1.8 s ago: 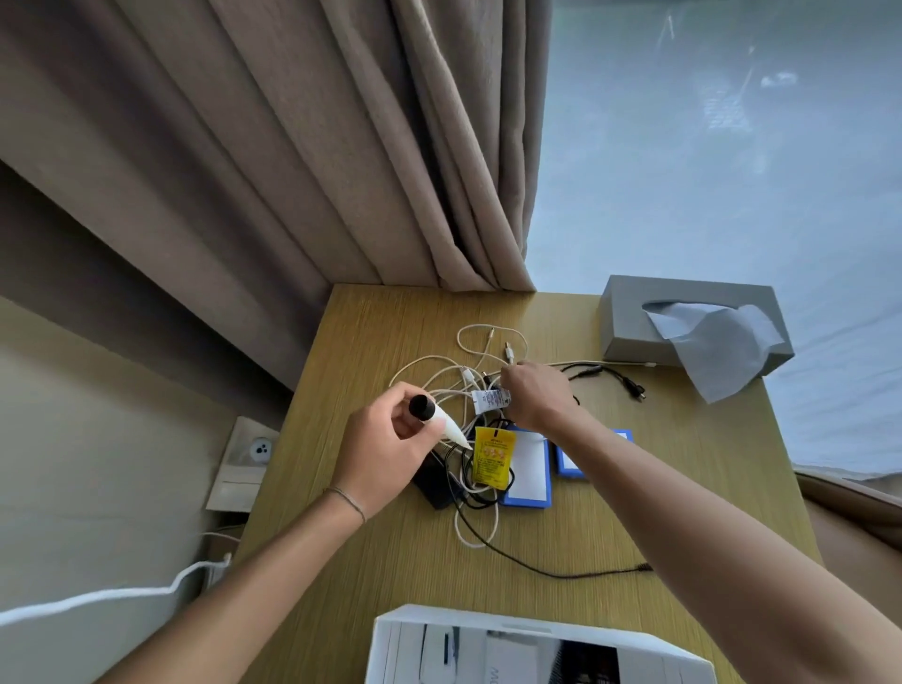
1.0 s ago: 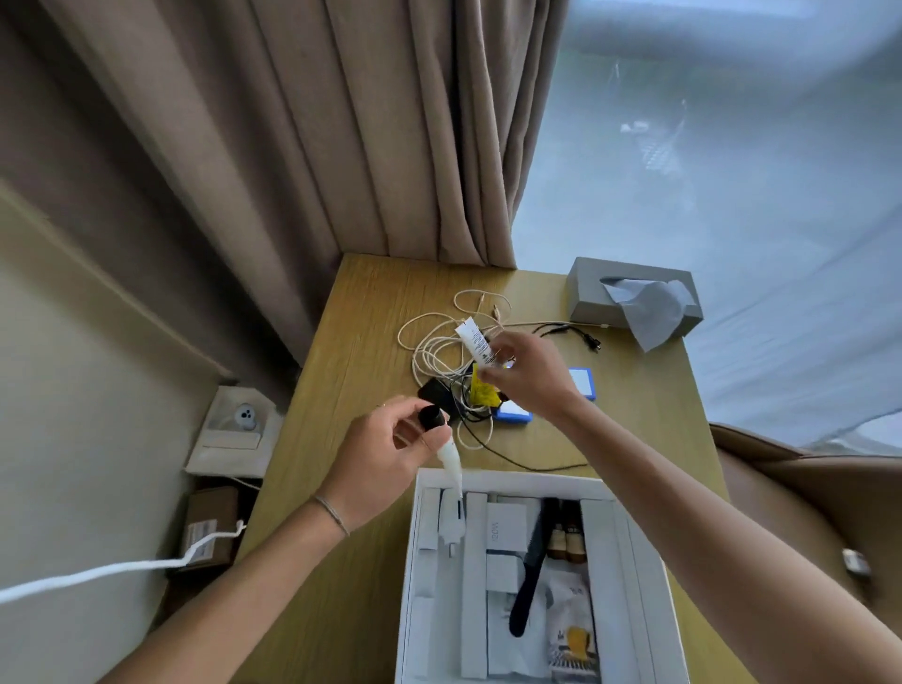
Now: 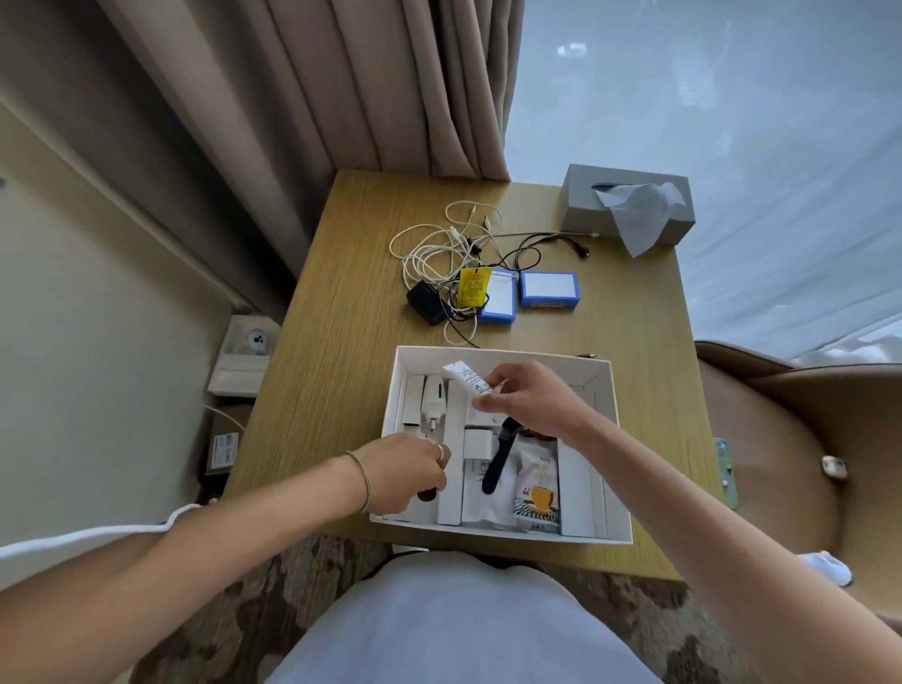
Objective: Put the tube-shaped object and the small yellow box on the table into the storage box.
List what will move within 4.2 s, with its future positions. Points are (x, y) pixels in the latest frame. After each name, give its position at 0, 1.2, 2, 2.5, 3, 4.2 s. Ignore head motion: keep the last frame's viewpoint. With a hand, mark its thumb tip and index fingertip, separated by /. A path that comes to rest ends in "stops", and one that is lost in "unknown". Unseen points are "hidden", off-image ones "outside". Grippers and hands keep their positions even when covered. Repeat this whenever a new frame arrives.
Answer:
white printed tube with black cap: (474, 382) (431, 477) (423, 486) stops
yellow Lipton tea packet: (474, 288) (474, 288) (474, 288) (474, 288) (478, 280) (423, 279)
left hand: (410, 474)/(437, 481) (381, 400)/(394, 398) (384, 377)/(401, 372) (442, 307)/(459, 303) (480, 285)/(470, 268) (430, 286)/(430, 278)
right hand: (470, 402)/(479, 394) (430, 443)/(433, 452) (442, 413)/(431, 412) (503, 302)/(492, 303) (535, 293)/(524, 295) (493, 291)/(521, 272)

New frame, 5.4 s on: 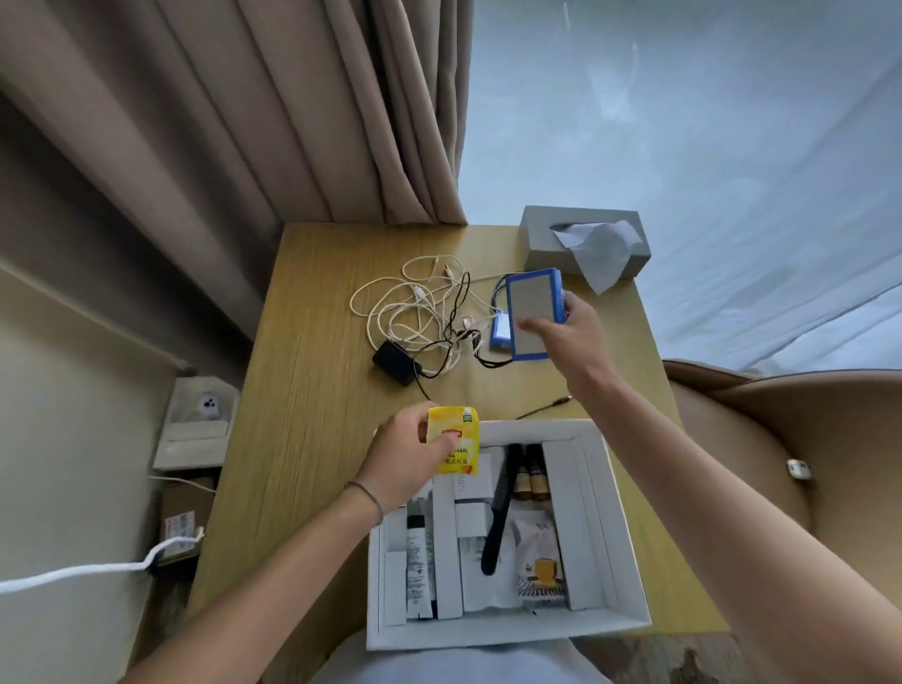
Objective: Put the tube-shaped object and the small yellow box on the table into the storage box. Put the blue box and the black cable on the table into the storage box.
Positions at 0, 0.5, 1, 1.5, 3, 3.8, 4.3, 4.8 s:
yellow Lipton tea packet: (454, 439) (485, 548) (474, 566) stops
blue battery box with black cable: (536, 315) (593, 335) (592, 377) (577, 473) (571, 560) stops
left hand: (451, 433)/(450, 435) (492, 547)/(492, 532) (538, 517)/(541, 460) (485, 467)/(479, 506) (445, 577)/(441, 575) (484, 504)/(466, 509) (509, 366)/(518, 367) (486, 353)/(497, 361)
right hand: (515, 320)/(528, 304) (596, 329)/(590, 320) (605, 367)/(583, 354) (574, 428)/(575, 430) (579, 515)/(567, 507) (543, 413)/(532, 419) (551, 330)/(536, 322) (512, 350)/(511, 313)

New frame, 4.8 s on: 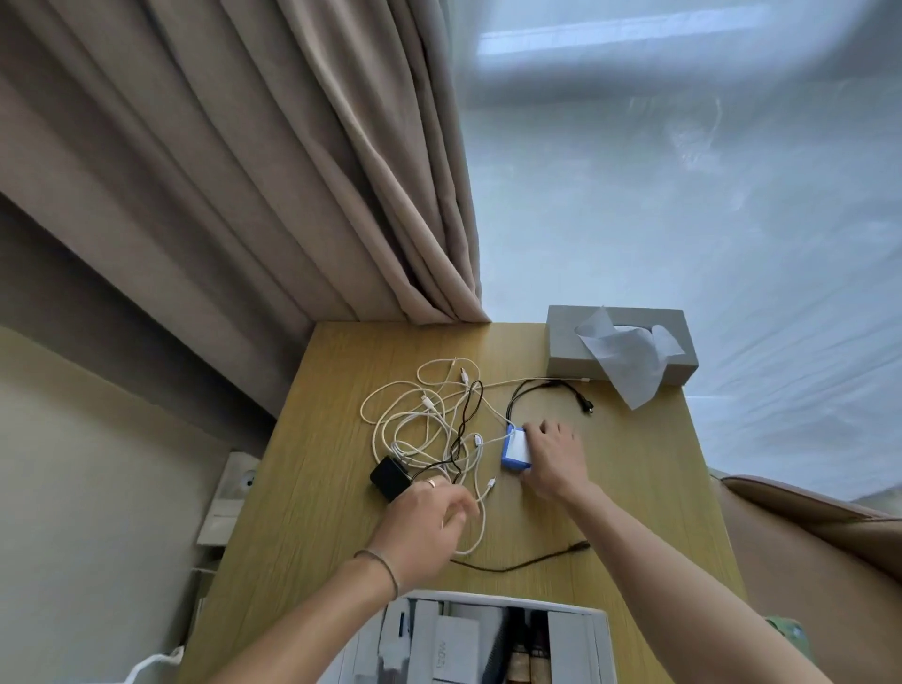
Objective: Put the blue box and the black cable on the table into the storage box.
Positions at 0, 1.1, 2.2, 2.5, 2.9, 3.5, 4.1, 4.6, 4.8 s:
blue battery box with black cable: (523, 448) (579, 539) outside outside (525, 680) (541, 658) (548, 657) stops
left hand: (464, 503)/(478, 512) (463, 440)/(469, 487) (421, 646)/outside (422, 662)/outside (413, 656)/outside (430, 660)/(450, 663) outside outside outside
right hand: (523, 473)/(524, 427) (579, 486)/(532, 478) (507, 665)/(543, 629) (509, 650)/(543, 621) (516, 671)/(539, 629) outside/(545, 638) outside/(546, 661) outside/(536, 681) outside/(532, 678)

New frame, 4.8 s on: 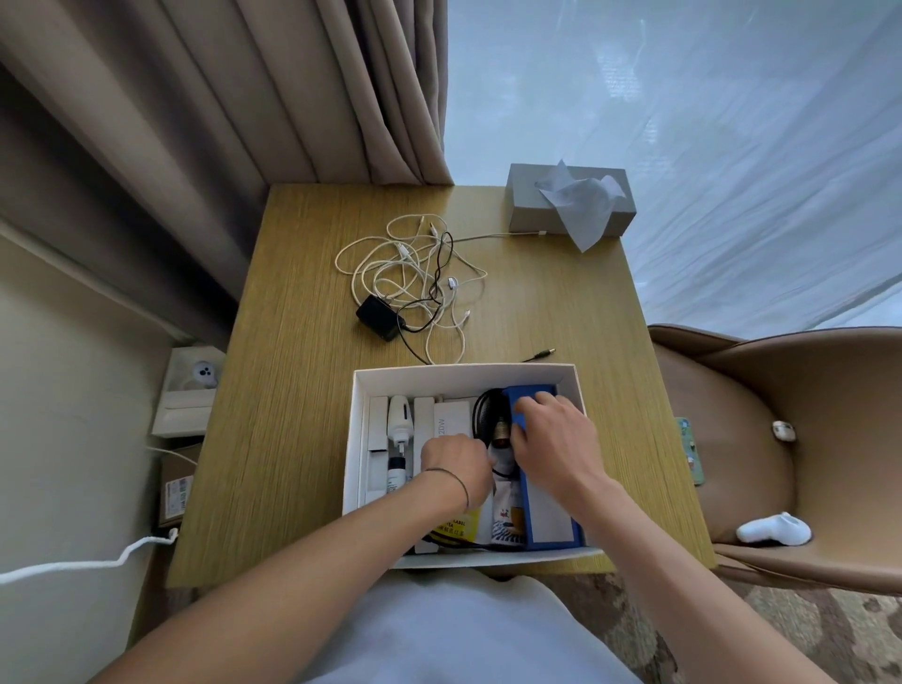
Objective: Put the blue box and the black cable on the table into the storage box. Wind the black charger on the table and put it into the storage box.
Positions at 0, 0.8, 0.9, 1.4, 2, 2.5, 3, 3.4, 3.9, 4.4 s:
black charger with cord: (379, 317) (379, 317) (379, 317) (389, 326) (372, 324) (322, 369) (289, 383) (297, 377) (302, 319) (326, 255)
left hand: (485, 454)/(468, 459) (374, 314)/(391, 313) (366, 317)/(384, 311) (363, 329)/(388, 302) (388, 317)/(399, 299) (355, 326)/(366, 336) (352, 319)/(351, 330) (359, 292)/(344, 321) (285, 186)/(293, 225) (248, 159)/(285, 190)
right hand: (517, 418)/(520, 416) (451, 303)/(439, 298) (440, 302)/(429, 298) (426, 303)/(416, 297) (398, 317)/(376, 287) (416, 301)/(381, 278) (438, 284)/(415, 284) (424, 304)/(412, 313) (392, 259)/(384, 283) (342, 343)/(336, 371)

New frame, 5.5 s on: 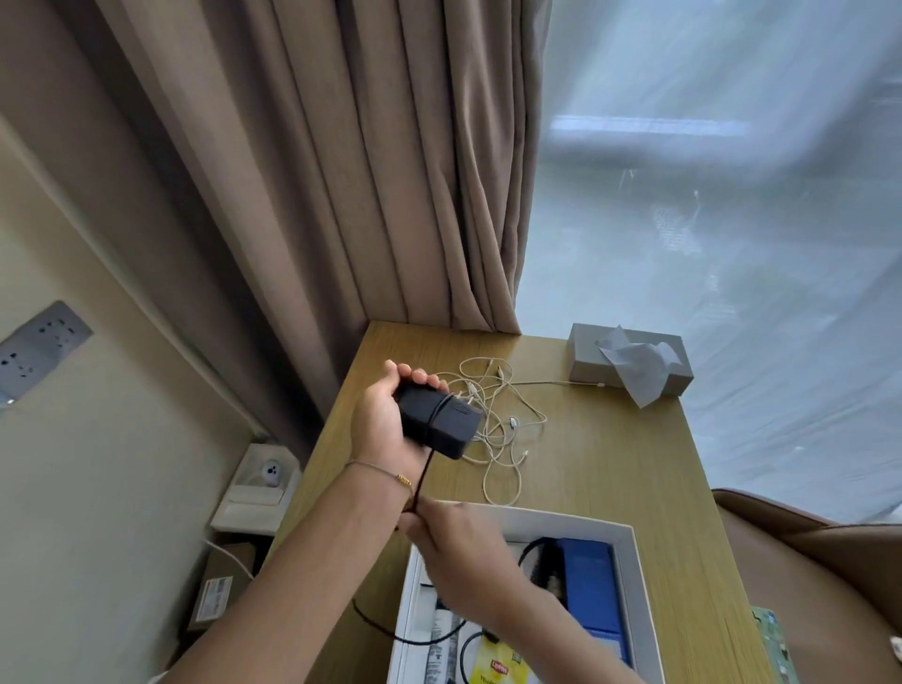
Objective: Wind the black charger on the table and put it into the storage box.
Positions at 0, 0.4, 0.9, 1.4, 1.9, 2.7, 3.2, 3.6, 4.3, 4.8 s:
black charger with cord: (437, 419) (437, 469) (447, 458) (445, 454) (462, 476) (440, 538) (458, 506) (452, 516) (489, 570) (500, 665)
left hand: (398, 362)/(413, 375) (414, 387)/(431, 420) (415, 389)/(424, 405) (413, 384)/(430, 406) (433, 385)/(446, 414) (445, 448)/(449, 476) (434, 422)/(438, 442) (465, 481)/(448, 469) (457, 494)/(479, 523) (412, 544)/(420, 522)
right hand: (394, 511)/(404, 532) (466, 462)/(462, 487) (484, 451)/(476, 481) (417, 532)/(424, 567) (491, 465)/(495, 493) (490, 487)/(492, 505) (442, 544)/(435, 552) (439, 552)/(452, 565) (474, 609)/(479, 541) outside/(496, 631)

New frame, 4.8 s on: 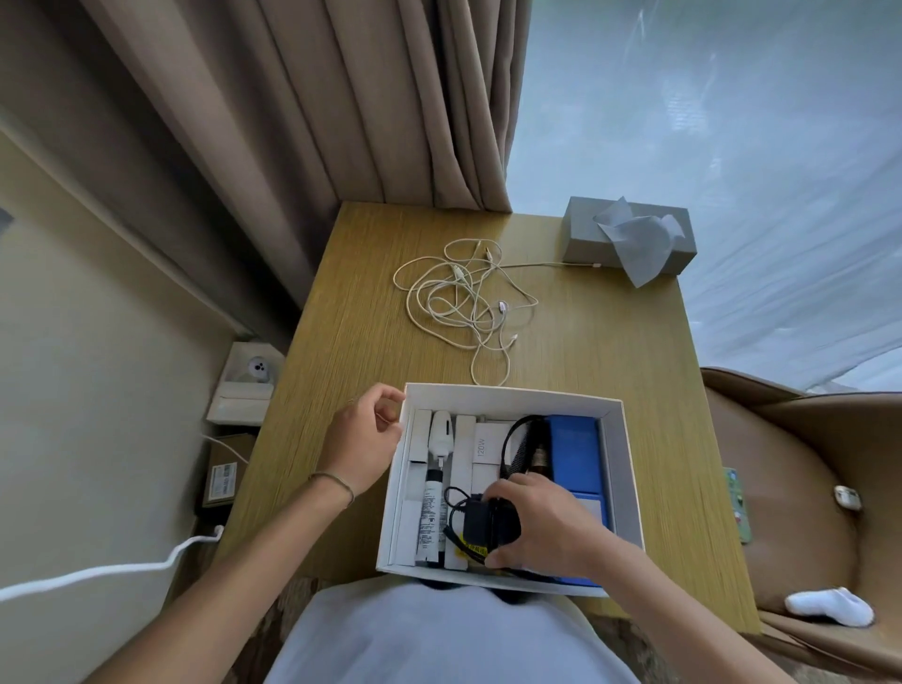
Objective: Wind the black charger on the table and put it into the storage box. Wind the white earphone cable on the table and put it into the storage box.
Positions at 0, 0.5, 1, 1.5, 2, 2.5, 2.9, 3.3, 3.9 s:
tangled white cable: (458, 299) (458, 299) (458, 299) (458, 299) (458, 299) (466, 289) (486, 263) (478, 235) (461, 270)
left hand: (397, 425)/(405, 404) (400, 425)/(406, 403) (397, 401)/(410, 391) (464, 335)/(478, 332) (492, 347)/(497, 344) (481, 352)/(482, 355) (508, 281)/(495, 306) (500, 91)/(507, 134) (229, 134)/(245, 162)
right hand: (483, 560)/(484, 497) (481, 570)/(477, 503) (487, 454)/(481, 435) (531, 326)/(522, 326) (540, 336)/(530, 335) (542, 332)/(531, 330) (547, 312)/(538, 299) (443, 249)/(432, 269) (508, 235)/(506, 260)

